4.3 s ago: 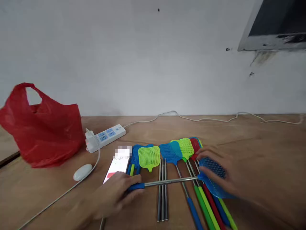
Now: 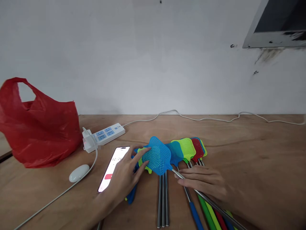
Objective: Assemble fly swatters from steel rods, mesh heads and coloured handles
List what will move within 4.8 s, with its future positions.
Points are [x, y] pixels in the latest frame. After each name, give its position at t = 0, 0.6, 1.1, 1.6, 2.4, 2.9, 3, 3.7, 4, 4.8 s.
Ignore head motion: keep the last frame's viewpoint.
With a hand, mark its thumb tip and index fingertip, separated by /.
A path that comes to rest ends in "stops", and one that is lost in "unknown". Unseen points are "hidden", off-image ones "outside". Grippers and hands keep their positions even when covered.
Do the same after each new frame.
light blue mesh swatter head: [158, 155] [153, 161] [162, 175] [162, 175] [162, 171] [148, 160] [149, 157] [148, 165] [149, 163] [149, 156]
steel telescopic rod: [206, 198] [197, 203] [213, 199] [211, 194] [204, 185] [200, 177] [201, 178] [201, 179] [201, 181] [209, 180]
left hand: [146, 160]/[150, 147] [135, 159]/[147, 155] [149, 171]/[152, 163] [152, 171]/[154, 165] [150, 168]/[152, 175] [143, 152]/[143, 154] [145, 154]/[144, 150] [147, 165]/[148, 153] [148, 182]/[153, 164] [153, 183]/[162, 178]
right hand: [195, 189]/[179, 183] [192, 182]/[177, 184] [182, 185]/[187, 203] [183, 187]/[195, 201] [186, 181]/[184, 186] [189, 169]/[182, 165] [189, 171]/[182, 167] [189, 172]/[182, 170] [189, 173]/[182, 171] [190, 161]/[194, 160]

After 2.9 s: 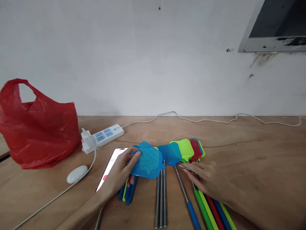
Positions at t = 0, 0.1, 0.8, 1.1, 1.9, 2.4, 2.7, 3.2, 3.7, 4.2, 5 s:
steel telescopic rod: [198, 177] [198, 178] [199, 179] [198, 181] [206, 179] [192, 184] [183, 183] [170, 189] stops
blue mesh swatter head: [170, 153] [170, 153] [170, 153] [170, 153] [170, 153] [170, 153] [170, 153] [170, 153] [174, 152] [177, 142] [194, 139]
steel telescopic rod: [182, 185] [182, 185] [182, 185] [182, 185] [182, 185] [182, 185] [182, 185] [182, 185] [185, 182] [190, 174] [189, 171]
blue swatter handle: [194, 217] [194, 217] [194, 217] [194, 217] [194, 217] [194, 217] [194, 217] [194, 217] [198, 217] [203, 214] [186, 208]
left hand: [142, 152]/[142, 155] [144, 155]/[143, 151] [146, 166]/[146, 154] [147, 183]/[152, 165] [152, 184]/[160, 179] [153, 196]/[164, 187] [157, 198]/[164, 187] [158, 199]/[166, 187] [145, 198]/[175, 187] [148, 193]/[174, 189] [155, 191]/[168, 193]
right hand: [188, 170]/[181, 166] [187, 172]/[180, 167] [187, 173]/[181, 170] [187, 174]/[181, 172] [188, 161]/[192, 160] [185, 168]/[178, 157] [179, 174]/[181, 172] [183, 178]/[178, 180] [183, 181]/[183, 184] [187, 174]/[186, 174] [191, 156]/[187, 162]

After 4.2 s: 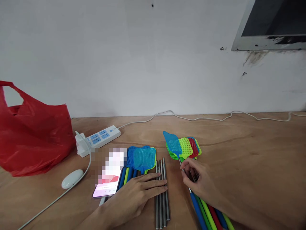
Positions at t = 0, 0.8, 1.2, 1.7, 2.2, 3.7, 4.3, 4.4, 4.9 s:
blue mesh swatter head: [173, 143] [190, 140] [203, 146] [192, 153] [203, 162] [221, 167] [196, 169] [194, 168] [194, 171]
steel telescopic rod: [185, 176] [186, 173] [177, 167] [165, 175] [167, 188] [173, 177] [162, 176] [161, 176] [164, 179]
blue swatter handle: [198, 212] [182, 209] [157, 187] [138, 202] [147, 196] [131, 190] [138, 183] [137, 183] [142, 186]
left hand: [145, 194]/[171, 189] [152, 192]/[165, 194] [158, 192]/[166, 184] [157, 184]/[157, 194] [161, 197]/[158, 206] [137, 190]/[136, 193] [144, 185]/[142, 186] [144, 184]/[142, 187] [149, 187]/[145, 190]
right hand: [184, 174]/[183, 173] [187, 156]/[183, 162] [187, 157]/[184, 158] [207, 145]/[207, 135] [175, 183]/[179, 184] [214, 155]/[209, 148] [192, 159]/[193, 161] [190, 159]/[191, 160] [190, 162]/[184, 150]

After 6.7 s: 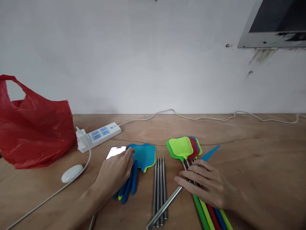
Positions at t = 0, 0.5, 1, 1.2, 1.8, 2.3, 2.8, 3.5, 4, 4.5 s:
blue mesh swatter head: [209, 154] [190, 148] [174, 134] [170, 138] [163, 155] [156, 169] [157, 175] [152, 179] [158, 160] [142, 154]
steel telescopic rod: [172, 197] [182, 196] [200, 186] [202, 188] [208, 200] [209, 204] [201, 204] [207, 191] [207, 188] [208, 188]
blue swatter handle: [127, 189] [122, 197] stops
left hand: [132, 155]/[133, 153] [138, 164]/[137, 166] [138, 165]/[138, 159] [138, 165]/[136, 166] [142, 163]/[144, 153] [141, 162]/[155, 153] [147, 170]/[140, 182] [149, 164]/[139, 176] [145, 159]/[146, 151] [140, 155]/[141, 156]
right hand: [189, 182]/[177, 180] [188, 181]/[177, 181] [189, 168]/[193, 170] [185, 163]/[184, 161] [182, 169]/[184, 185] [182, 182]/[192, 197] [179, 190]/[199, 202] [185, 173]/[176, 175] [189, 165]/[176, 168] [187, 159]/[186, 172]

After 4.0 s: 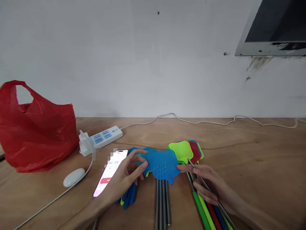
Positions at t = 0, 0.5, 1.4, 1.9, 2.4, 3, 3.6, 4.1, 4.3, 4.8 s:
blue mesh swatter head: [161, 164] [145, 158] [147, 158] [150, 160] [150, 161] [151, 161] [151, 161] [151, 161] [151, 160] [150, 158]
steel telescopic rod: [210, 192] [211, 192] [191, 184] [191, 186] [185, 194] [174, 196] stops
left hand: [148, 162]/[148, 154] [143, 158]/[144, 160] [150, 177]/[156, 168] [148, 177]/[155, 173] [148, 176]/[154, 173] [149, 186]/[156, 183] [149, 197]/[159, 192] [151, 198]/[159, 189] [152, 192]/[157, 184] [150, 184]/[157, 174]
right hand: [192, 169]/[178, 171] [190, 162]/[189, 176] [188, 163]/[182, 162] [184, 170]/[185, 174] [182, 180]/[177, 179] [183, 185]/[179, 188] [184, 192]/[177, 196] [186, 181]/[180, 182] [188, 174]/[185, 176] [187, 175]/[194, 181]

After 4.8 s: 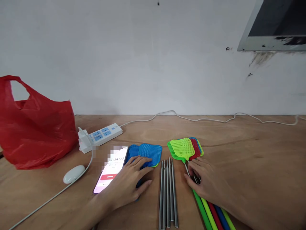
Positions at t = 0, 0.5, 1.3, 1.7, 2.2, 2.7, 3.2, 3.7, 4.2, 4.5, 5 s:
green fly swatter: [194, 190] [194, 190] [197, 170] [191, 169] [190, 167] [181, 166] [174, 163] [178, 173] [181, 174] [183, 174] [183, 180]
left hand: [150, 180]/[157, 171] [150, 180]/[156, 174] [149, 179]/[155, 175] [150, 177]/[155, 179] [158, 190]/[156, 195] [155, 189]/[155, 188] [152, 180]/[151, 181] [155, 187]/[152, 188] [158, 186]/[154, 190] [159, 188]/[156, 190] [165, 188]/[159, 192]
right hand: [187, 172]/[193, 178] [188, 176]/[195, 183] [191, 160]/[191, 168] [193, 156]/[187, 166] [190, 171]/[179, 166] [192, 166]/[184, 163] [210, 147]/[211, 138] [185, 173]/[178, 169] [184, 172]/[180, 174] [186, 172]/[180, 172] [184, 176]/[185, 182]

